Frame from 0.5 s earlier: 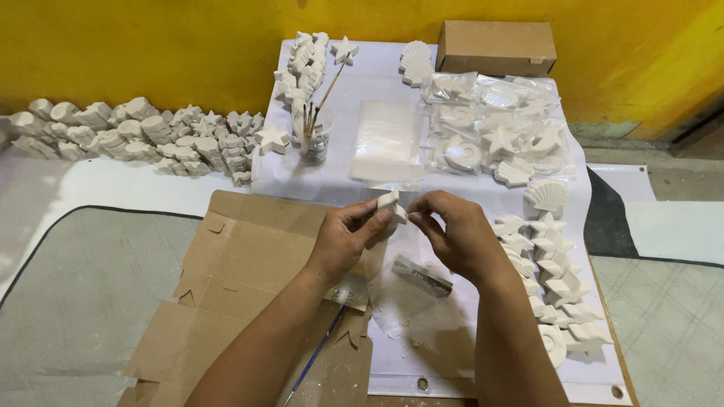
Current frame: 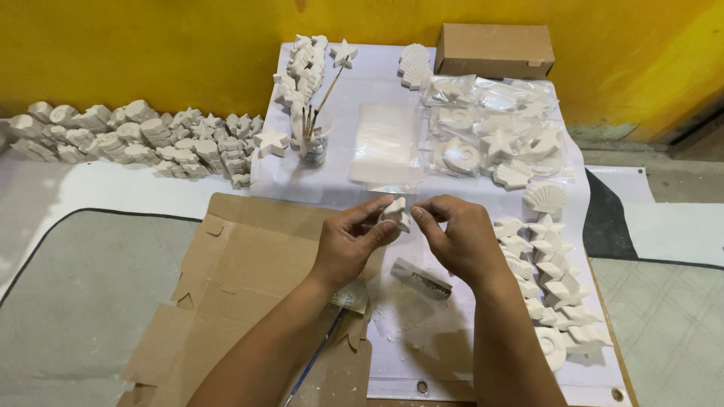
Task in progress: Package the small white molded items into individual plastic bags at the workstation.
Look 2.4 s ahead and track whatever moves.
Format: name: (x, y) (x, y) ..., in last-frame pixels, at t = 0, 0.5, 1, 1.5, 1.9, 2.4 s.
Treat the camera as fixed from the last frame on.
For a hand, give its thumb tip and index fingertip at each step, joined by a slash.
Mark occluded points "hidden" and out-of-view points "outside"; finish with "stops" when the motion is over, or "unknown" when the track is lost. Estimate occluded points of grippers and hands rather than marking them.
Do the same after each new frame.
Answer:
left hand: (399, 224)/(394, 197) (392, 217)/(387, 194) (387, 213)/(384, 193) (392, 218)/(369, 179) (406, 234)/(405, 213) (405, 228)/(405, 219)
right hand: (415, 207)/(413, 209) (476, 184)/(514, 159) (397, 225)/(400, 185) (390, 232)/(387, 196) (408, 211)/(417, 177) (420, 196)/(417, 184)

